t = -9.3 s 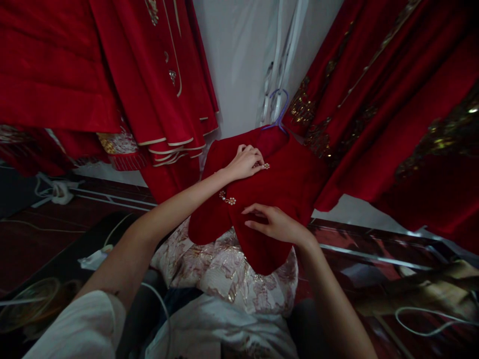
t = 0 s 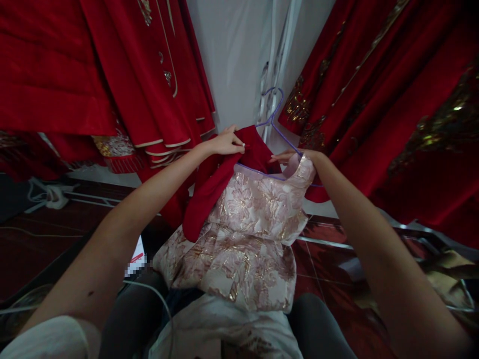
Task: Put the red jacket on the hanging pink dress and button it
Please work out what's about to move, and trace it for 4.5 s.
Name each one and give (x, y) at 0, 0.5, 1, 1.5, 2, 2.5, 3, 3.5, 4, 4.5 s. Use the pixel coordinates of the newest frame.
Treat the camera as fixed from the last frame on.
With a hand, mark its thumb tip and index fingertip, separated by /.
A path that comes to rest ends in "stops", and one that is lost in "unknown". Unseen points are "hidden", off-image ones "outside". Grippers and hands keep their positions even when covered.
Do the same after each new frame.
red jacket: (225, 175) (230, 174) (239, 164) (252, 161) (258, 163) (253, 170) (249, 186) (252, 188) stops
left hand: (243, 151)/(242, 153) (246, 150)/(244, 152) (243, 151)/(242, 149) (247, 154)/(245, 155) (249, 157)/(247, 156) (247, 157)/(247, 157) (257, 174)/(258, 179) (255, 175)/(251, 170) (254, 176)/(252, 171) (259, 172)/(258, 174)

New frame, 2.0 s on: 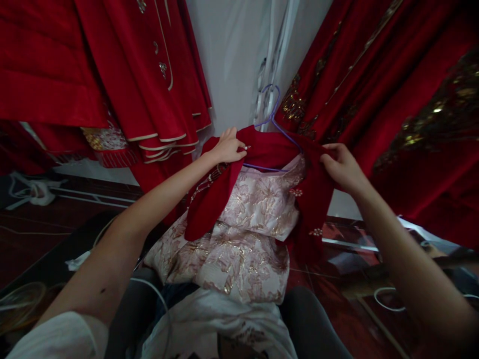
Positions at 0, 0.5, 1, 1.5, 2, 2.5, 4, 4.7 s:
red jacket: (254, 160) (249, 166) (245, 182) (248, 184) (248, 184) (247, 186) (248, 180) (244, 185)
left hand: (245, 153)/(243, 153) (243, 154)/(244, 154) (253, 170)/(254, 175) (251, 172)/(247, 166) (250, 172)/(248, 168) (255, 169)/(254, 170) (243, 220)/(245, 200) (244, 230)/(251, 215)
right hand: (318, 159)/(319, 148) (259, 164)/(261, 155) (260, 178)/(265, 164) (257, 170)/(258, 165) (258, 168)/(256, 163) (260, 167)/(256, 162) (282, 187)/(284, 174) (286, 181)/(288, 172)

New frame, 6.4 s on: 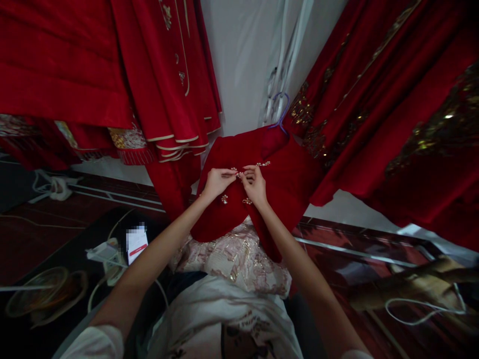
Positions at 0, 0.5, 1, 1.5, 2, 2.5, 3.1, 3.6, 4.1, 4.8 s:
left hand: (237, 176)/(237, 173) (227, 195)/(233, 184) (228, 207)/(229, 203) (229, 203)/(231, 200) (231, 205)/(231, 201) (220, 196)/(223, 190) (233, 203)/(228, 201) (235, 203)/(229, 200) (232, 183)/(230, 180) (242, 175)/(242, 177)
right hand: (242, 174)/(245, 170) (257, 189)/(254, 187) (250, 213)/(252, 206) (236, 205)/(243, 197) (234, 202)/(235, 198) (245, 195)/(244, 193) (267, 185)/(268, 182) (265, 187)/(264, 184) (266, 187)/(265, 184) (274, 185)/(272, 183)

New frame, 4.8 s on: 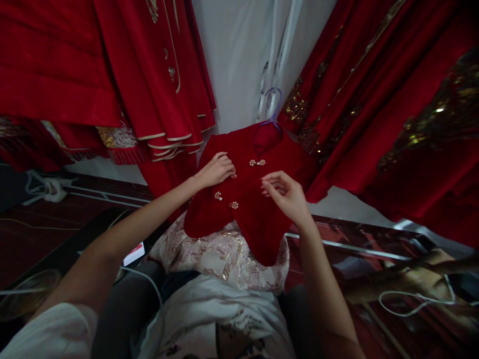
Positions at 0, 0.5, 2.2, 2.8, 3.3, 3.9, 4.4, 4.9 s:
red jacket: (248, 185) (252, 186) (259, 146) (236, 157) stops
pink brocade dress: (225, 253) (225, 253) (225, 253) (238, 220) (235, 222) (233, 223) stops
left hand: (235, 173)/(236, 175) (261, 164)/(258, 162) (243, 129)/(244, 127) (219, 148)/(221, 148) (231, 140)/(228, 147) (220, 164)/(218, 165) (258, 179)/(258, 181) (256, 179)/(257, 183)
right hand: (265, 183)/(264, 181) (272, 183)/(271, 179) (301, 138)/(305, 143) (305, 146)/(313, 161) (315, 149)/(317, 151) (311, 193)/(311, 196) (316, 163)/(314, 163) (330, 178)/(328, 178)

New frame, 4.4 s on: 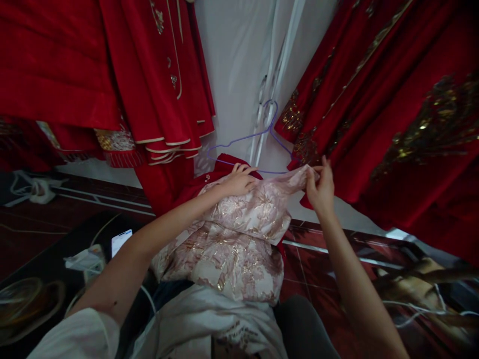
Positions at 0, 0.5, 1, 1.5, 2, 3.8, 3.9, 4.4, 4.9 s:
red jacket: (223, 169) (223, 169) (223, 169) (223, 169) (223, 169) (223, 169) (223, 169) (223, 169) (240, 165)
left hand: (255, 186)/(254, 188) (253, 187)/(254, 190) (261, 180)/(264, 182) (202, 153)/(202, 160) (203, 150)/(206, 156) (211, 176)/(207, 175) (211, 171)/(207, 171) (208, 159)/(209, 154) (220, 134)/(216, 134)
right hand: (311, 172)/(309, 172) (324, 187)/(322, 187) (306, 152)/(305, 155) (307, 151)/(308, 165) (306, 152)/(309, 166) (299, 155)/(301, 168) (299, 155)/(301, 168) (299, 155)/(302, 168) (302, 153)/(304, 164)

